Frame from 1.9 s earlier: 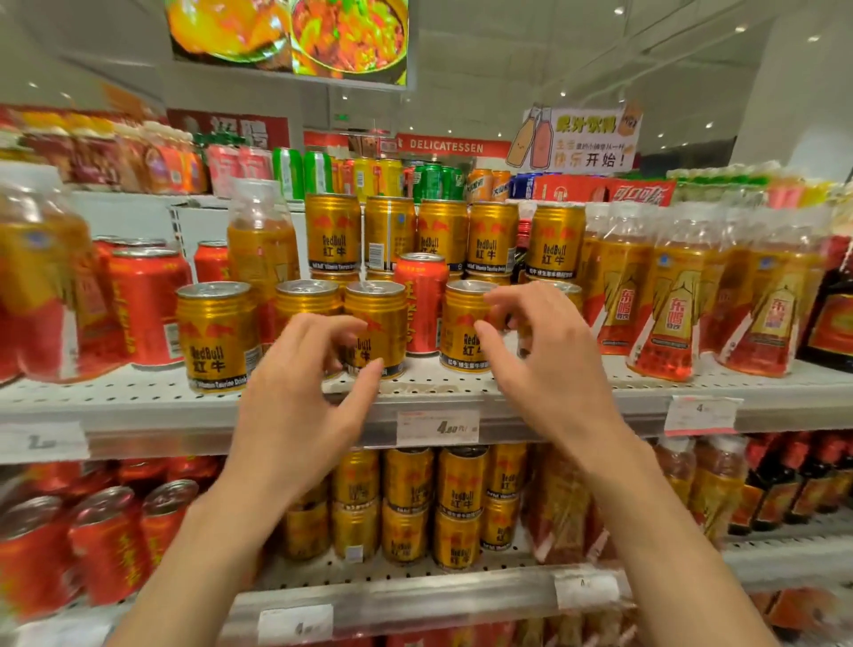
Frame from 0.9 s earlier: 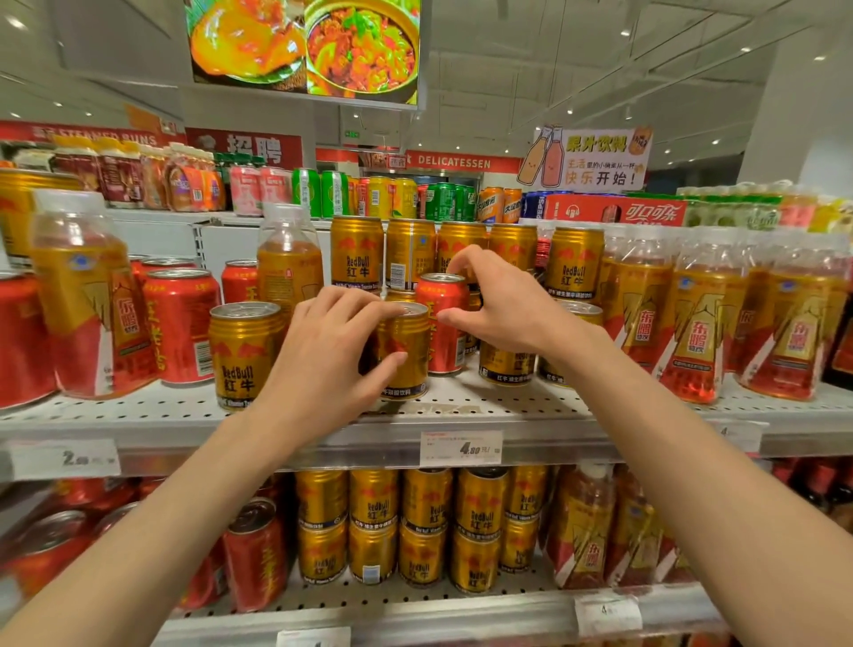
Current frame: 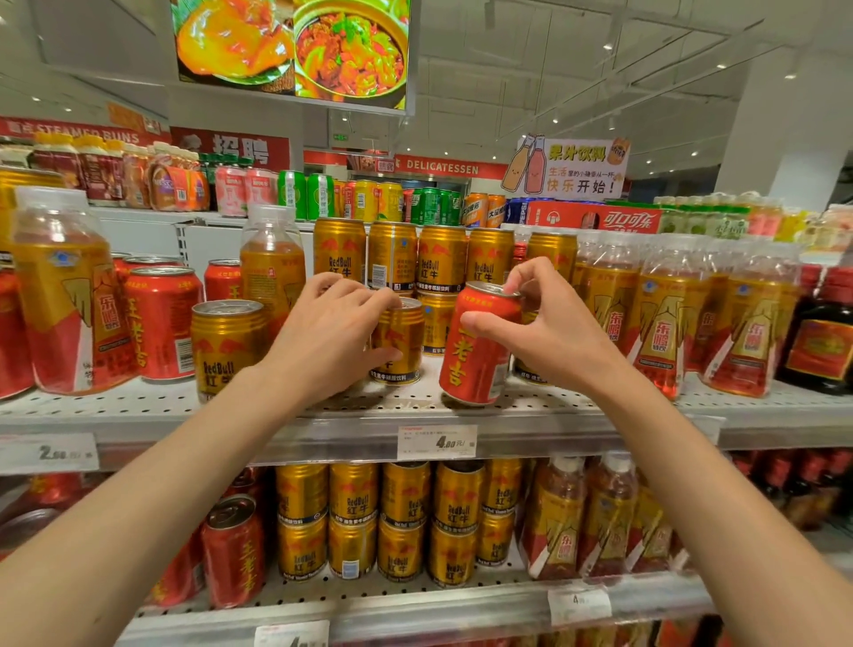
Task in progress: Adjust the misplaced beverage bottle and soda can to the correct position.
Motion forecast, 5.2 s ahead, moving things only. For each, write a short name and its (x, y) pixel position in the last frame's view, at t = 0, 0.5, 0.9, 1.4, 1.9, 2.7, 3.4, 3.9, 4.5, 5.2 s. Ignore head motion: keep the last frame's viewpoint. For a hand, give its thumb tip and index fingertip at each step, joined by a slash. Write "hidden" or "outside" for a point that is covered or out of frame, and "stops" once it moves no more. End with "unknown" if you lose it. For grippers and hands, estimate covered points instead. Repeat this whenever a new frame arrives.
red Wanglaoji can: (480, 344) (487, 431) (455, 560) (281, 623) (21, 639) outside outside outside outside outside
yellow energy drink bottle: (71, 293) (71, 293) (71, 293) (71, 293) (71, 293) (71, 293) (72, 298) (16, 295) outside outside
left hand: (407, 352)/(402, 296) (392, 403)/(385, 355) (314, 573)/(312, 534) (158, 570)/(167, 530) outside outside (71, 235)/(49, 200) (4, 223)/outside outside outside
right hand: (470, 315)/(507, 293) (488, 394)/(519, 366) (443, 545)/(476, 497) (311, 603)/(356, 558) (125, 613)/(179, 567) outside/(79, 265) (77, 325)/(129, 279) (87, 326)/(137, 280) (11, 311)/(66, 268) outside

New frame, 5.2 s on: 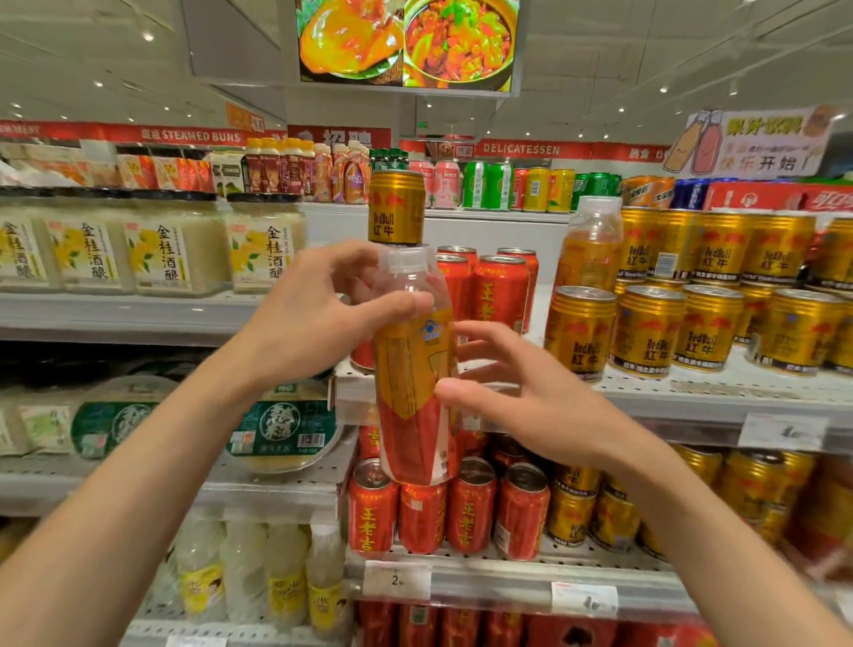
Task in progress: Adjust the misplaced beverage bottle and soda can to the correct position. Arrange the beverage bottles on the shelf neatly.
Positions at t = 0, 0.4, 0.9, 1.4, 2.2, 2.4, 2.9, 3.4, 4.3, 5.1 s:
yellow energy drink bottle: (416, 367) (467, 382) (545, 508) (737, 604) outside outside outside outside outside outside
left hand: (432, 296)/(407, 287) (481, 318)/(467, 297) (396, 485)/(397, 447) (549, 557)/(530, 523) outside/(810, 542) outside/(842, 535) outside outside outside outside
right hand: (441, 389)/(442, 324) (447, 412)/(472, 345) (513, 538)/(551, 486) (720, 627)/(751, 574) outside outside outside outside outside outside

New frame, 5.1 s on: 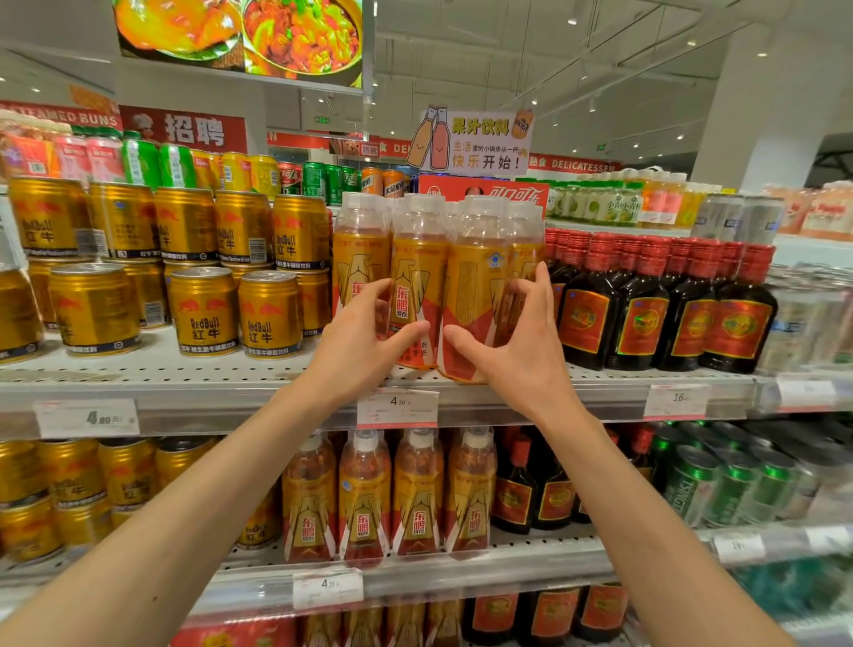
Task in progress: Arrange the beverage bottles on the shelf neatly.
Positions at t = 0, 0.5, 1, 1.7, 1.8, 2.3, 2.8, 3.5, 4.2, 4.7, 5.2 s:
yellow energy drink bottle: (475, 291) (473, 293) (22, 275) stops
left hand: (430, 318)/(389, 269) (434, 317)/(391, 274) (379, 380)/(373, 347) (258, 573)/(258, 545) (203, 577)/(207, 547) (23, 555)/(36, 526) outside outside outside outside outside
right hand: (447, 329)/(507, 281) (443, 332)/(510, 281) (511, 395)/(527, 351) (379, 556)/(383, 542) (330, 565)/(336, 551) (162, 544)/(169, 529) (80, 533)/(83, 521) outside outside outside outside

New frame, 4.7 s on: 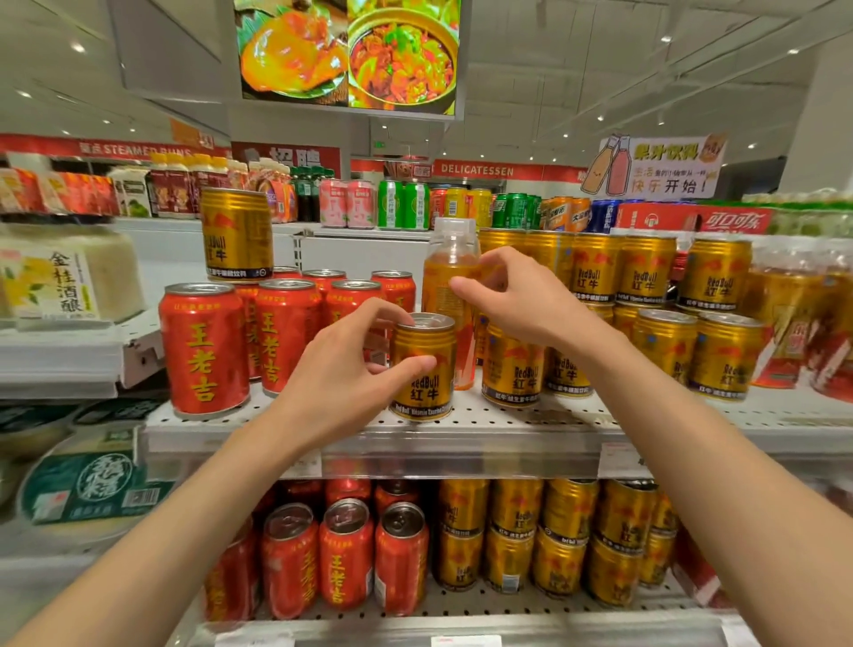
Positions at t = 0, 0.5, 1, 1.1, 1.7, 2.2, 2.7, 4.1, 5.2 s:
yellow energy drink bottle: (452, 296) (449, 303) (492, 279) (505, 289) (564, 328) (563, 335) (566, 529) outside outside
gold Red Bull can: (422, 364) (390, 367) (403, 362) (418, 361) (473, 345) stops
left hand: (435, 355)/(416, 322) (400, 358)/(379, 324) (412, 347)/(388, 316) (429, 347)/(405, 315) (485, 334)/(465, 305) (445, 357)/(435, 324) (414, 524)/(413, 491) (682, 572)/(673, 553) (784, 364)/(769, 318)
right hand: (449, 277)/(477, 254) (431, 294)/(470, 260) (483, 258)/(509, 247) (498, 266)/(519, 256) (567, 312)/(573, 290) (557, 327)/(572, 301) (555, 540)/(583, 480) outside outside

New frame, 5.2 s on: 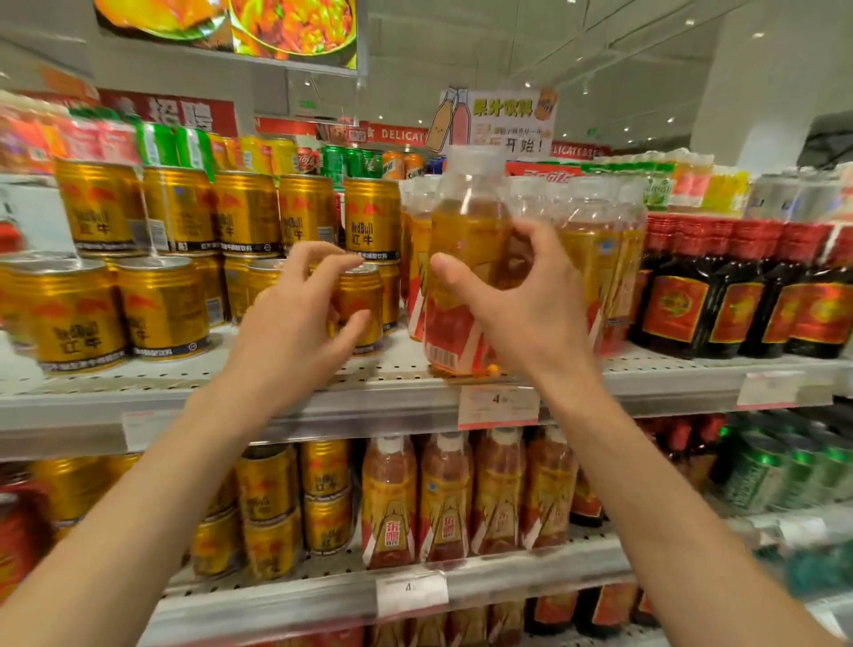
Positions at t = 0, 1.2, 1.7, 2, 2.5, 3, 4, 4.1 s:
left hand: (369, 313)/(361, 262) (353, 359)/(346, 305) (195, 586)/(200, 550) outside/(134, 610) outside/(81, 628) outside outside outside
right hand: (438, 254)/(492, 221) (471, 373)/(484, 333) (362, 558)/(368, 537) (309, 622)/(314, 604) (262, 611)/(270, 590) (87, 594)/(101, 578) outside outside

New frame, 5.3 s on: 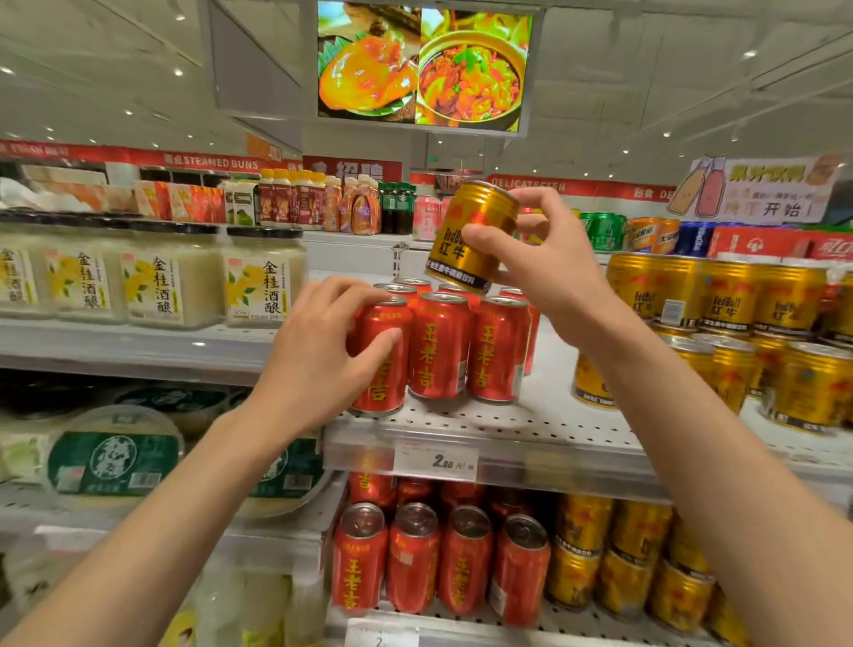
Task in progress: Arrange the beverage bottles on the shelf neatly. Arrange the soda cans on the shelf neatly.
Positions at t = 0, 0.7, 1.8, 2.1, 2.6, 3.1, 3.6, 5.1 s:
gold Red Bull can: (472, 236) (566, 519) outside outside (801, 403) stops
gold Red Bull can: (684, 371) (684, 371) (684, 371) (684, 371) (676, 385) (712, 395) stops
left hand: (397, 331)/(387, 300) (432, 509)/(431, 475) (741, 593)/(729, 561) (739, 463)/(735, 436) (722, 382)/(654, 325) (765, 393)/(702, 325) (753, 454)/(712, 390) (421, 571)/(426, 547)
right hand: (469, 227)/(499, 200) (567, 532)/(594, 483) outside outside (812, 409)/(811, 363) (811, 411)/(806, 359) outside (573, 581)/(570, 564)

